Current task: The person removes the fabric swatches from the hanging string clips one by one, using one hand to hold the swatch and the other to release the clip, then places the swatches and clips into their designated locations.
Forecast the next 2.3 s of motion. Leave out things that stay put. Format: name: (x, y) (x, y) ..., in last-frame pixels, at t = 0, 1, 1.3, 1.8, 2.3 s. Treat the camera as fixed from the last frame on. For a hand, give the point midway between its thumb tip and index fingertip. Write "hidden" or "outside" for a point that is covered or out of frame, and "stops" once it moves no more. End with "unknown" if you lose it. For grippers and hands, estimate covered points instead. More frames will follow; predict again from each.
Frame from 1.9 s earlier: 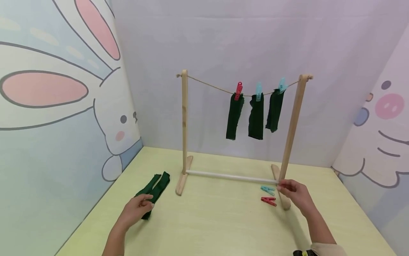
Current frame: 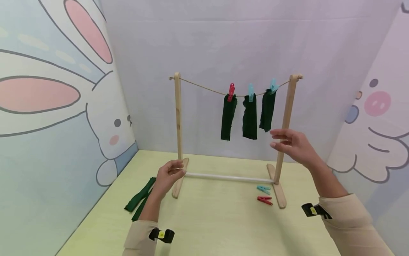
left hand: (183, 169) (196, 154) (199, 149) (205, 144) (211, 141)
right hand: (273, 139) (265, 114) (263, 106) (257, 96) (249, 87)

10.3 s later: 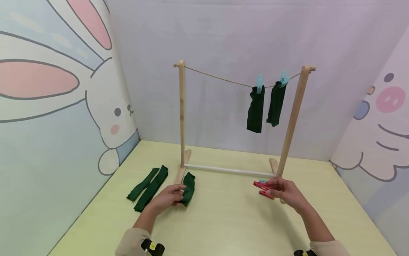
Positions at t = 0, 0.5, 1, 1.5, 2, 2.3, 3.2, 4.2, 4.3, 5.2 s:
dark green fabric swatch: (189, 189) (185, 192) (184, 193) (184, 193) stops
red clothespin: (261, 186) (265, 193) (269, 199) (271, 204) stops
left hand: (183, 194) (178, 200) (177, 205) (173, 210) (169, 209) (171, 205) (185, 184) (202, 163) (204, 161) (220, 148)
right hand: (270, 191) (272, 198) (277, 203) (280, 209) (281, 208) (283, 202) (291, 181) (298, 141) (299, 137) (300, 103)

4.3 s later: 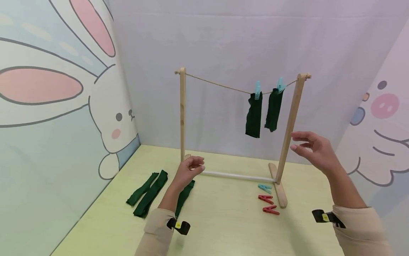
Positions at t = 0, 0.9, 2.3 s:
left hand: (203, 165) (219, 153) (245, 132)
right hand: (296, 142) (297, 108) (274, 73)

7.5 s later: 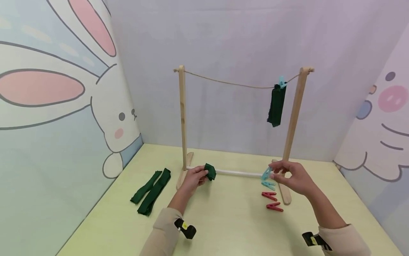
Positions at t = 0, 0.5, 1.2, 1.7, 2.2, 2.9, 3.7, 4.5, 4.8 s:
wider dark green fabric swatch: (210, 171) (207, 178) (205, 189) (203, 194) (202, 197) stops
light blue clothespin: (267, 173) (272, 183) (274, 200) (278, 208) (280, 214) (281, 217) stops
left hand: (208, 172) (203, 179) (197, 193) (194, 201) (191, 209) (186, 209) (195, 195) (208, 175) (215, 169)
right hand: (273, 174) (277, 183) (284, 203) (287, 212) (289, 217) (291, 218) (297, 191) (305, 158) (309, 147)

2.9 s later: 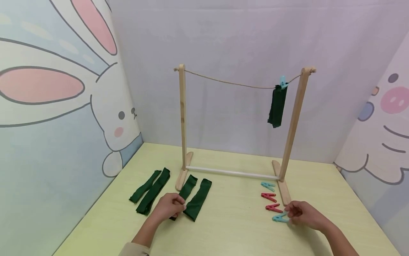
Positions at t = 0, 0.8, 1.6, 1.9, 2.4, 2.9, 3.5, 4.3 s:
left hand: (185, 209) (194, 195) (207, 175) (214, 169) (228, 161) (240, 152) (254, 138) (269, 127)
right hand: (290, 220) (296, 193) (305, 159) (310, 148) (315, 124) (316, 105) (306, 86) (291, 77)

